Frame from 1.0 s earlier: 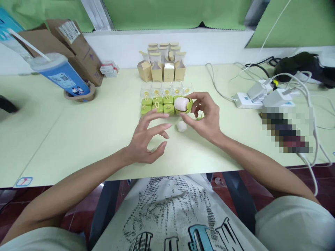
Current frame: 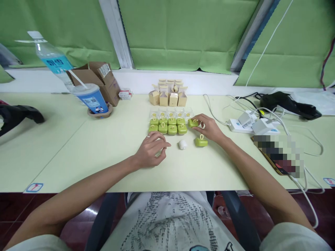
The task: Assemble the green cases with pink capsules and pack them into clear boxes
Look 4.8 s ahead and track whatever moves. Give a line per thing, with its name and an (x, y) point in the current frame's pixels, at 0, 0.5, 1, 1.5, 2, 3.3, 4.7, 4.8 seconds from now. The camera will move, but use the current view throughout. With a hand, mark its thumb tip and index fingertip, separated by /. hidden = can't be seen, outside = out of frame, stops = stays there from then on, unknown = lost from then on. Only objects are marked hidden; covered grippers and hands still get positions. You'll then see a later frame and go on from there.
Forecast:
green case with loop: (201, 142) (201, 142) (201, 142) (197, 141) (184, 132) (180, 140) (172, 144) (173, 144)
pale pink capsule: (183, 144) (183, 144) (183, 144) (183, 144) (175, 144) (172, 142) (172, 148) (172, 148)
left hand: (164, 147)/(170, 147) (165, 147)/(170, 149) (166, 148)/(172, 149) (177, 166)/(188, 151) (174, 151)/(173, 150) (174, 150)/(173, 136) (178, 158)/(175, 144) (177, 157)/(175, 143)
right hand: (192, 127)/(191, 121) (189, 126)/(189, 123) (188, 125)/(188, 119) (195, 144)/(195, 138) (188, 133)/(181, 127) (176, 150)/(174, 136) (176, 154)/(177, 149) (176, 154)/(177, 149)

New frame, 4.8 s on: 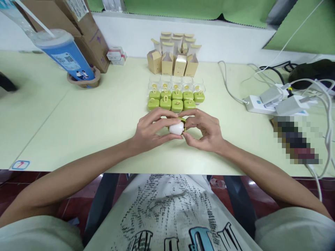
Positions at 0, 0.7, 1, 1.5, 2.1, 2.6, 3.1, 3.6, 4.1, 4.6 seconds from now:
green case with loop: (183, 123) (182, 124) (181, 124) (181, 124) (193, 111) (204, 101) (201, 103) (207, 103) (201, 105) (202, 108)
pale pink capsule: (176, 128) (175, 128) (175, 127) (175, 126) (186, 108) (197, 98) (194, 101) hidden hidden hidden
left hand: (183, 140)/(181, 123) (182, 142)/(180, 123) (181, 140)/(179, 122) (180, 140)/(179, 119) (174, 129)/(181, 115) (171, 131)/(186, 128) (170, 131)/(185, 127) (167, 127)/(176, 131) (167, 129)/(176, 132) (171, 122)/(169, 126)
right hand: (181, 136)/(183, 130) (181, 137)/(181, 130) (179, 138)/(181, 128) (178, 137)/(182, 123) (185, 119)/(194, 102) (195, 111)/(204, 97) (194, 112)/(201, 98) (205, 110)/(203, 100) (199, 112)/(198, 102) (217, 90)/(217, 95)

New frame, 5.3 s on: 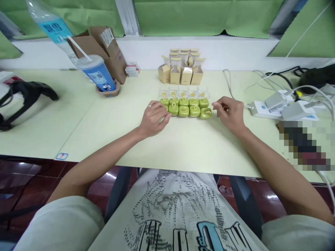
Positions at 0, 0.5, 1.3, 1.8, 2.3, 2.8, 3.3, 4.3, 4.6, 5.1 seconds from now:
green case with loop: (164, 109) (164, 109) (164, 109) (163, 111) (156, 86) (162, 82) (163, 84) (162, 86) stops
left hand: (170, 115)/(166, 119) (168, 112)/(167, 115) (166, 108)/(165, 105) (166, 108)/(164, 106) (158, 79)/(156, 81) (165, 78)/(162, 78) (165, 80)/(164, 80) (167, 84)/(164, 84) (165, 90)/(164, 84) (167, 89)/(162, 87)
right hand: (209, 102)/(215, 110) (206, 105)/(211, 112) (210, 104)/(208, 106) (209, 104)/(209, 108) (210, 103)/(209, 109) (211, 103)/(210, 108) (210, 103)/(209, 109) (208, 104)/(207, 110) stops

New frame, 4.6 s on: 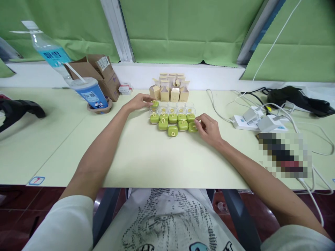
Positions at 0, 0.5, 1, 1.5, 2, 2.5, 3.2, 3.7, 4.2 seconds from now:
green case with loop: (154, 119) (154, 119) (154, 119) (154, 119) (154, 120) (152, 107) (153, 109) (152, 112) (153, 113)
left hand: (157, 107)/(156, 102) (159, 107)/(154, 104) (160, 107)/(154, 103) (159, 105)/(156, 100) (151, 118)/(154, 116) (148, 103)/(150, 104) (147, 106)/(151, 106) (150, 109)/(151, 109) (151, 118)/(154, 109)

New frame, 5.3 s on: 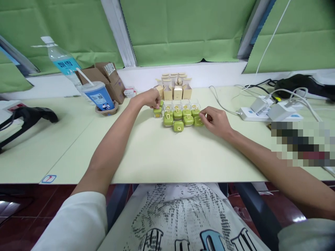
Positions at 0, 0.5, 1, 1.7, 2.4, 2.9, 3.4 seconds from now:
green case with loop: (169, 114) (169, 114) (169, 114) (168, 113) (166, 96) (169, 101) (167, 102)
left hand: (157, 109)/(157, 109) (164, 116)/(167, 97) (164, 116)/(169, 100) (164, 116)/(171, 104) (168, 113)/(159, 83) (170, 115)/(161, 85) (169, 115)/(163, 86)
right hand: (202, 114)/(202, 119) (201, 114)/(202, 118) (208, 96)/(207, 99) (168, 117)/(166, 111) (170, 92)/(166, 93) (172, 95)/(167, 96) (169, 97)/(165, 98)

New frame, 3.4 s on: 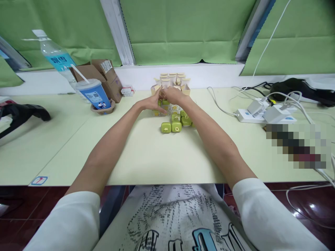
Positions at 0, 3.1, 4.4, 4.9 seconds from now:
green case with loop: (166, 128) hidden (166, 106) (165, 109)
left hand: (167, 115)/(162, 86) (158, 112)/(166, 98) (167, 116)/(167, 88) (166, 117)/(166, 88)

